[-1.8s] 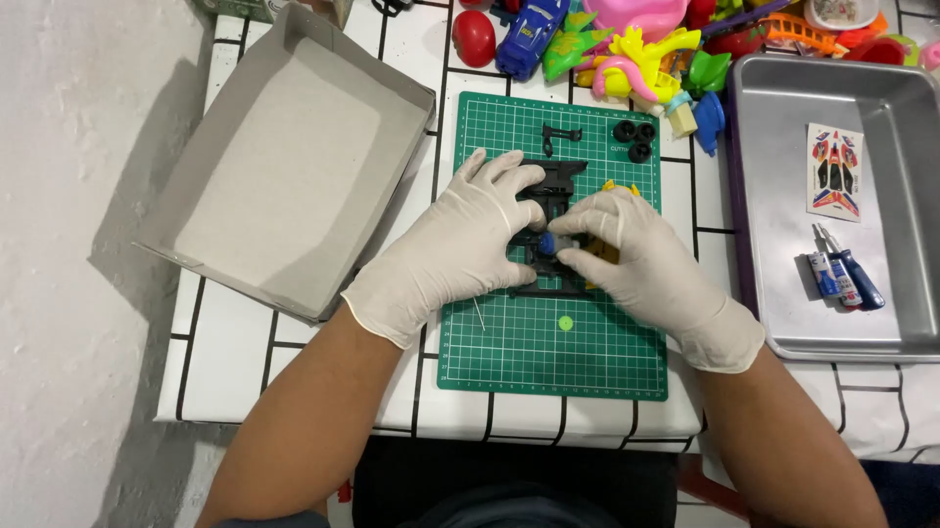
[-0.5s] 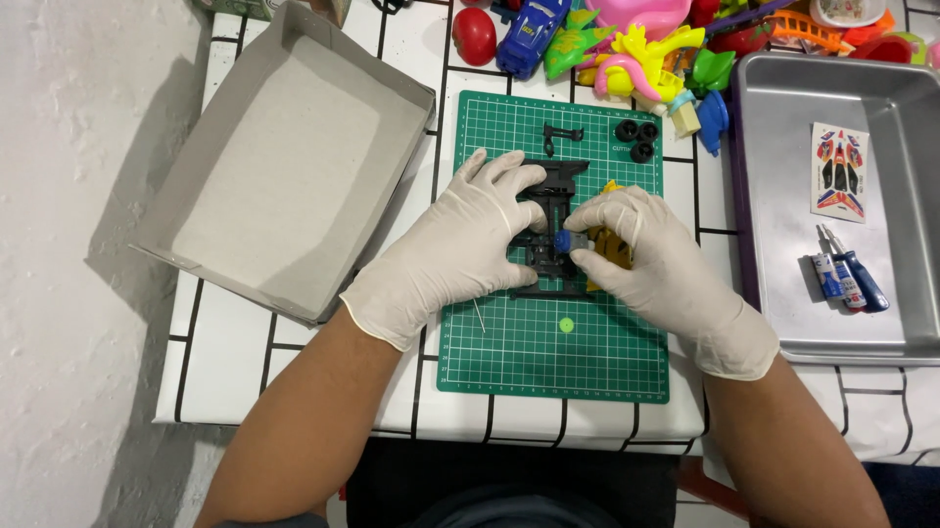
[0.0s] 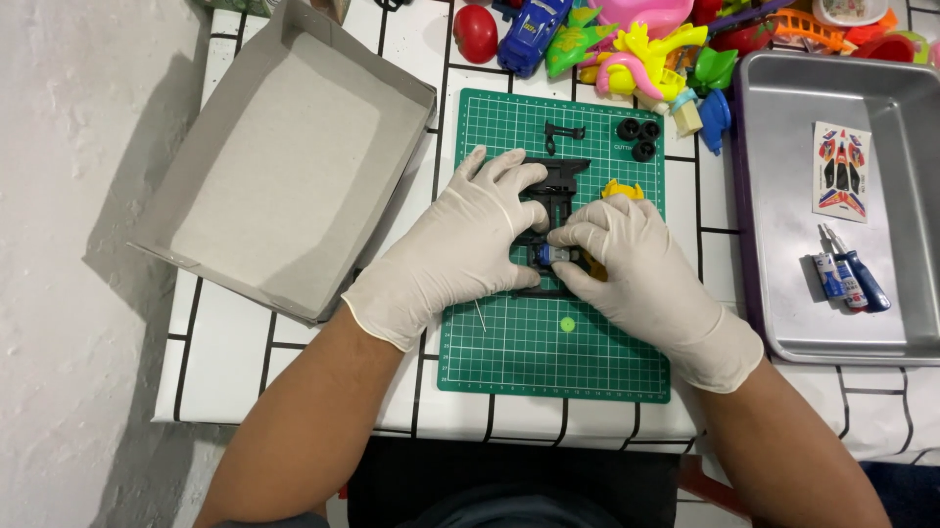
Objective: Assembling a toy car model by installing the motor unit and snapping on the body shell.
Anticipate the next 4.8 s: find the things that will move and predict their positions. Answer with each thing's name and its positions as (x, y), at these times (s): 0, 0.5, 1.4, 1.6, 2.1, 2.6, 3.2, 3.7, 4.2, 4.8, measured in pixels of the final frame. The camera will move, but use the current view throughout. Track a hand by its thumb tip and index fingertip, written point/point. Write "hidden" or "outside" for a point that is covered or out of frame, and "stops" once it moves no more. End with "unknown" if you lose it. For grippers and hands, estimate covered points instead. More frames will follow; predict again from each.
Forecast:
left hand: (536, 283)/(534, 236) (534, 279)/(542, 228) (532, 277)/(542, 224) (533, 278)/(541, 221) (532, 280)/(531, 229) (529, 277)/(527, 235) (531, 279)/(529, 238) (531, 281)/(533, 237) (534, 250)/(555, 201) (524, 169)/(536, 135)
right hand: (558, 265)/(556, 248) (560, 262)/(563, 249) (570, 259)/(578, 245) (568, 259)/(579, 246) (571, 251)/(573, 241) (570, 249)/(576, 253) (561, 259)/(569, 257) (558, 258)/(556, 255) (606, 182)/(588, 162) (616, 180)/(605, 152)

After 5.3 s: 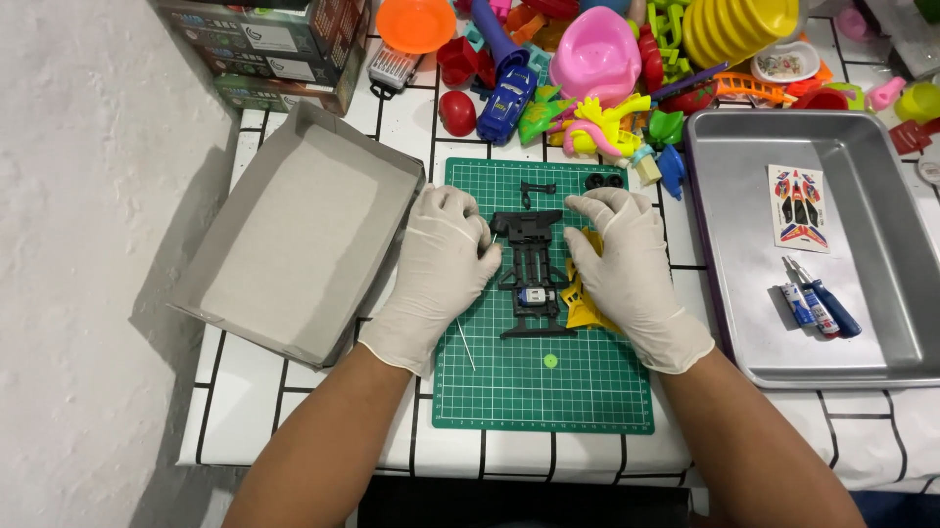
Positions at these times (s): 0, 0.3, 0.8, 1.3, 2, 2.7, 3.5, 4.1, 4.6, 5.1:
black toy car chassis: (532, 271) (532, 271) (533, 270) (534, 271) (528, 270) (495, 242) (460, 179) (523, 184) (535, 205) (483, 166)
blue and silver motor unit: (533, 295) (533, 295) (531, 294) (531, 295) (530, 293) (501, 265) (488, 205) (559, 190) (566, 201) (506, 147)
black wheel with metal axle: hidden hidden (627, 203) (633, 201) (636, 201) (598, 192) (594, 195) (596, 196) (612, 196) (598, 207)
yellow car body shell: (582, 290) (582, 290) (582, 290) (582, 290) (582, 290) (588, 267) (599, 277) stops
left hand: (495, 248)/(477, 250) (513, 233)/(499, 237) (526, 245)/(526, 188) (518, 250)/(523, 200) (510, 243)/(513, 203) (472, 212)/(469, 165) (426, 178)/(389, 124) (498, 199)/(457, 164) (523, 213)/(528, 187) (462, 181)/(474, 164)
right hand: (573, 230)/(569, 203) (557, 226)/(560, 185) (636, 189)/(622, 176) (647, 186)/(637, 171) (653, 182)/(643, 170) (599, 191)/(591, 176) (598, 194)/(586, 175) (606, 192)/(586, 176) (620, 186)/(597, 174) (590, 214)/(601, 188)

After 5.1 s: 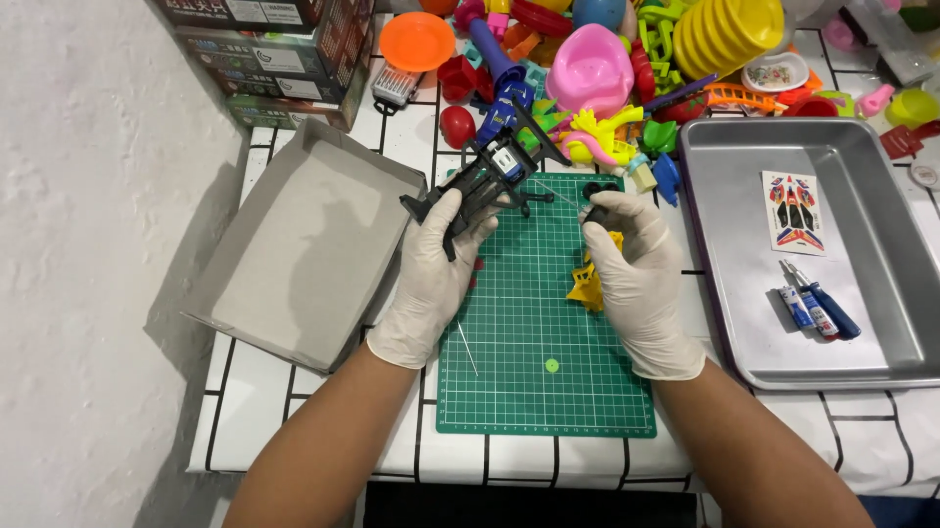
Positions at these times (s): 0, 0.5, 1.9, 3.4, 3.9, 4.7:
black toy car chassis: (483, 179) (484, 179) (519, 199) (606, 173) (527, 337) (517, 356)
blue and silver motor unit: (505, 161) (507, 162) (547, 190) (645, 164) (552, 322) (541, 340)
black wheel with metal axle: (595, 217) (592, 217) (574, 219) (654, 196) (573, 348) (566, 354)
small green gear: (552, 365) (552, 365) (552, 365) (555, 364) (536, 285) (536, 311)
left hand: (463, 194)/(474, 178) (463, 197)/(475, 181) (500, 212)/(505, 179) (554, 369)/(551, 363) (545, 295)/(547, 275) (535, 318)/(544, 312)
right hand: (587, 224)/(597, 198) (580, 221)/(591, 196) (567, 221)/(577, 200) (659, 193)/(660, 184) (577, 344)/(576, 325) (567, 369)/(578, 341)

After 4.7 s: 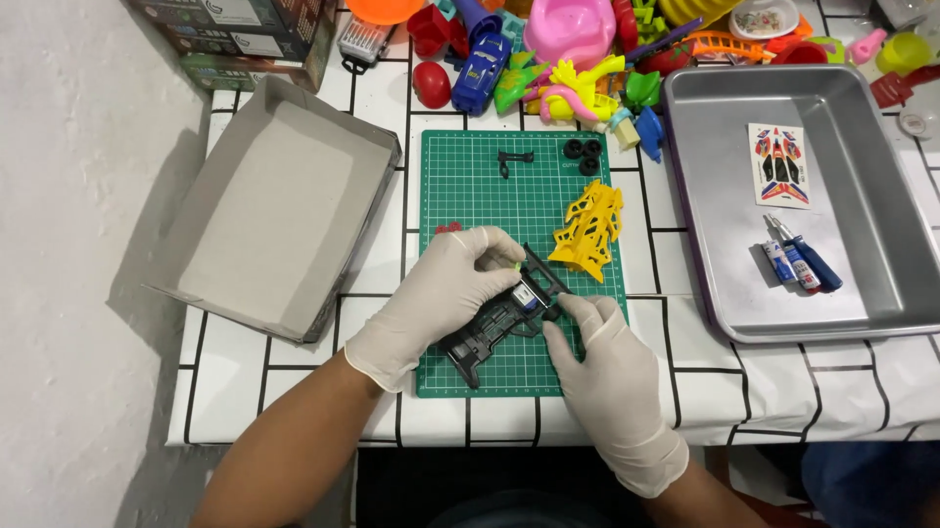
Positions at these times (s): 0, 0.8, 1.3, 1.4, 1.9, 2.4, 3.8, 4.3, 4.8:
black toy car chassis: (501, 315) (503, 310) (502, 311) (502, 312) (504, 311) (503, 312) (515, 238) (505, 182) (514, 199)
blue and silver motor unit: (524, 298) (523, 291) (524, 292) (524, 292) (524, 292) (524, 292) (530, 216) (511, 155) (522, 175)
black wheel with metal axle: (551, 312) (558, 316) (561, 315) (561, 316) (562, 315) (563, 315) (588, 218) (565, 141) (562, 150)
small green gear: (517, 267) (516, 268) (518, 268) (518, 267) (517, 267) (517, 270) (509, 197) (486, 146) (496, 169)
left hand: (517, 275)/(526, 268) (514, 276)/(524, 263) (512, 272)/(519, 264) (512, 272)/(520, 264) (513, 273)/(520, 261) (513, 270)/(522, 266) (504, 193)/(502, 166) (487, 146)/(485, 122) (499, 174)/(500, 146)
right hand: (552, 328)/(563, 299) (557, 323)/(562, 302) (562, 325)/(562, 305) (562, 325)/(564, 304) (563, 324)/(565, 302) (562, 324)/(565, 300) (587, 227)/(588, 196) (562, 150)/(571, 119) (561, 156)/(563, 122)

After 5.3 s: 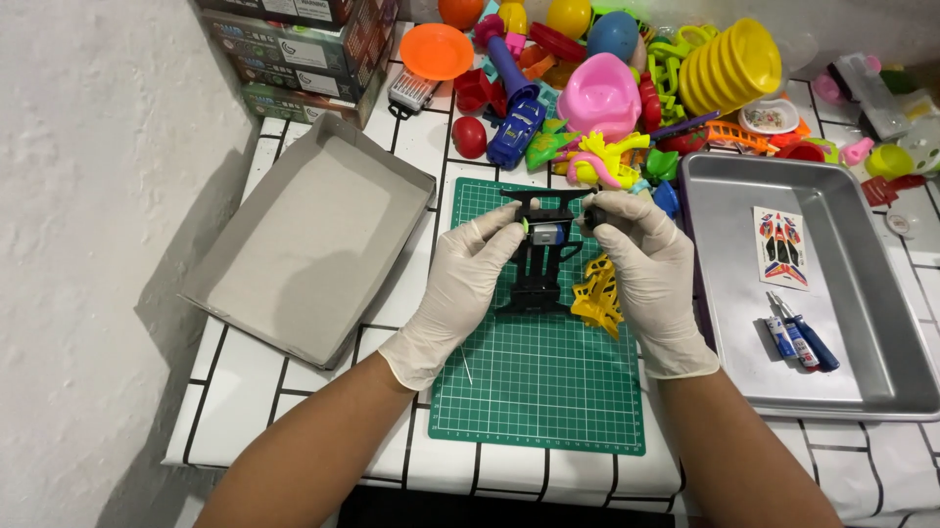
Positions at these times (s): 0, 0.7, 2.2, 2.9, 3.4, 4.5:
black toy car chassis: (540, 255) (541, 258) (540, 262) (544, 262) (542, 252) (544, 203)
black wheel with metal axle: (595, 217) (592, 224) (591, 223) (582, 222) (570, 205) (495, 240)
small green gear: (524, 226) (525, 226) (520, 225) (531, 227) (523, 221) (544, 250)
left hand: (526, 228)/(533, 205) (531, 232)/(535, 202) (520, 229)/(527, 208) (529, 227)/(530, 199) (532, 231)/(530, 196) (507, 221)/(534, 188)
right hand: (593, 223)/(596, 195) (589, 227)/(592, 204) (588, 232)/(590, 202) (579, 226)/(580, 199) (548, 247)/(571, 199) (686, 201)/(661, 185)

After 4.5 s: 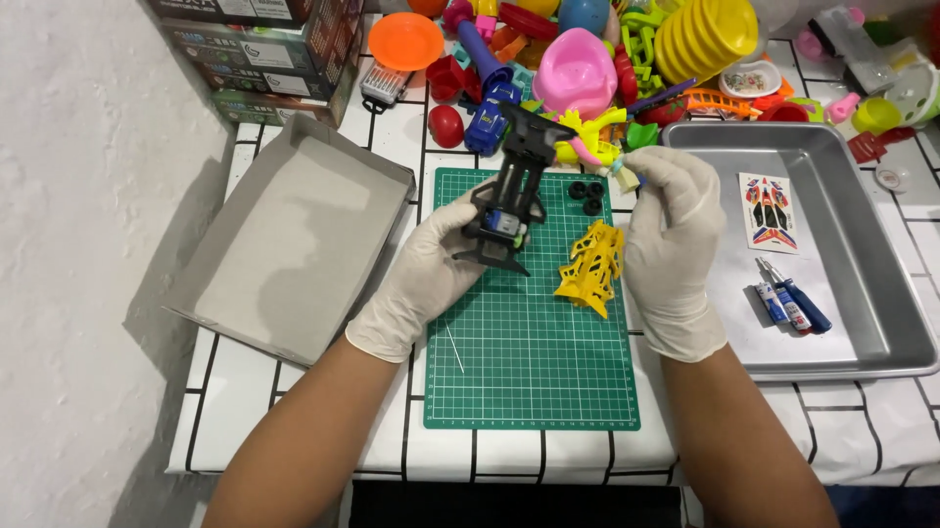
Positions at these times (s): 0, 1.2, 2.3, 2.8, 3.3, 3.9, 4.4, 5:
black toy car chassis: (517, 188) (485, 191) (481, 192) (486, 192) (489, 195) stops
black wheel: (592, 207) (555, 206) (524, 234) (526, 236) (526, 240) (524, 242) (538, 234) (537, 230)
left hand: (480, 209)/(507, 173) (485, 207)/(493, 164) (491, 206)/(485, 174) (497, 208)/(491, 171) (497, 212)/(497, 177) (499, 214)/(497, 182) (490, 202)/(501, 182) (488, 201)/(496, 189)
right hand: (658, 174)/(631, 160) (554, 216)/(549, 185) (529, 240)/(524, 212) (531, 239)/(525, 217) (524, 242)/(523, 220) (520, 243)/(521, 223) (536, 233)/(530, 218) (556, 226)/(535, 209)

